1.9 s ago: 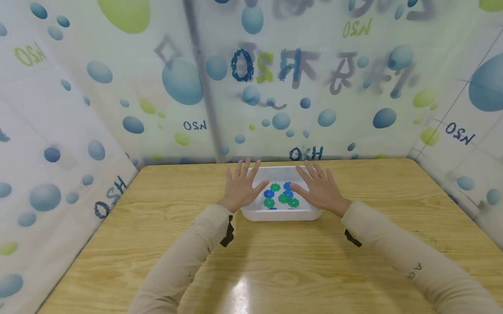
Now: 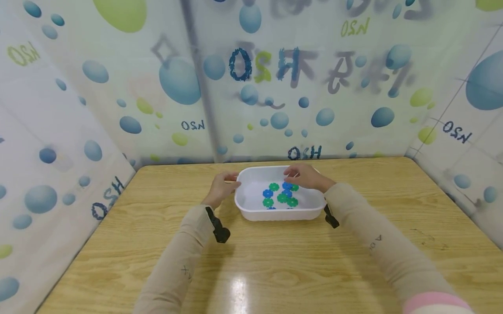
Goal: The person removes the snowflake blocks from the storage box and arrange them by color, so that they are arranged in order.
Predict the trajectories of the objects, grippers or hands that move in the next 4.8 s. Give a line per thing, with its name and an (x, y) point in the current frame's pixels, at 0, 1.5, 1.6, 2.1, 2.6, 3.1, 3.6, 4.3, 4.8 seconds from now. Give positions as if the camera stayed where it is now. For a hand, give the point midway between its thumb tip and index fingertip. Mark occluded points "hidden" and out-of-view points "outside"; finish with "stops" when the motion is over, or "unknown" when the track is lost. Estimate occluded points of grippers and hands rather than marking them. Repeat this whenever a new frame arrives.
green snowflake block: (282, 198) (282, 198) (282, 198) (280, 198) (281, 198) (279, 194) (276, 200) (251, 229) (245, 237)
right hand: (281, 178) (274, 197) (274, 197) (275, 198) (277, 195) (274, 192) (271, 197) (246, 225) (240, 234)

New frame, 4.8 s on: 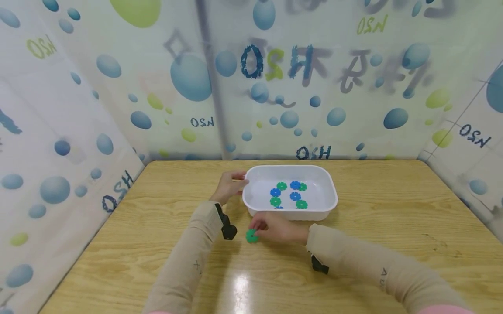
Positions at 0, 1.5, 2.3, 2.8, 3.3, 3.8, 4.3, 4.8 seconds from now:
right hand: (247, 233) (249, 233) (273, 199) (291, 189) (292, 196) (292, 202) stops

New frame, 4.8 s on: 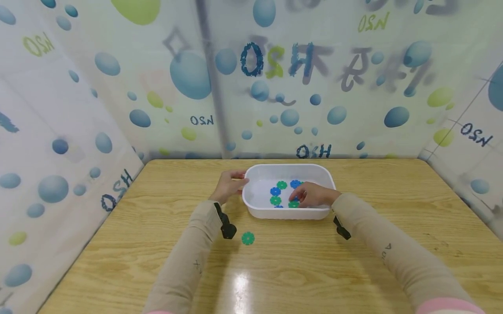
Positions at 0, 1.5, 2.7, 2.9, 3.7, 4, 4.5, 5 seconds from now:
green snowflake block: (294, 204) (294, 186) (266, 239) stops
right hand: (291, 204) (290, 183) (259, 235) (258, 237) (258, 234) (259, 234) (261, 226) (263, 197)

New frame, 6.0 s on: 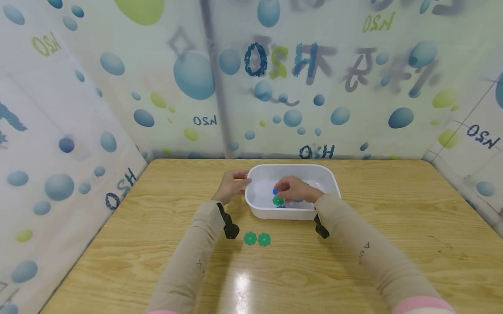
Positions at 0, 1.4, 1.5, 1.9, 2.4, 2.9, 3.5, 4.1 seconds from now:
green snowflake block: (278, 201) (277, 202) (277, 202) (279, 202) (279, 202) (281, 198) (282, 212) (283, 238)
right hand: (271, 192) (271, 203) (272, 203) (273, 201) (275, 199) (277, 194) (277, 207) (278, 233)

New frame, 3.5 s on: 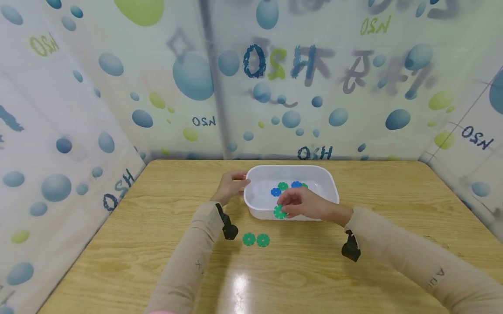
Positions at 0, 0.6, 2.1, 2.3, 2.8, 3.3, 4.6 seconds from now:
green snowflake block: (281, 212) (282, 238) (277, 238) stops
right hand: (276, 208) (277, 233) (275, 234) (276, 234) (279, 227) (288, 195) (295, 177)

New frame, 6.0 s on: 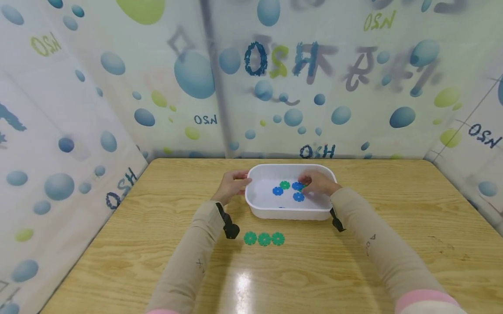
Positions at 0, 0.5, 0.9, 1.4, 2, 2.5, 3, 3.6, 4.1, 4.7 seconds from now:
green snowflake block: (303, 188) (303, 189) (303, 189) (303, 189) (303, 185) (303, 185) (301, 188) (298, 202) (298, 225) (295, 240)
right hand: (296, 187) (296, 189) (297, 189) (298, 191) (296, 188) (296, 186) (296, 187) (292, 201) (291, 223) (287, 238)

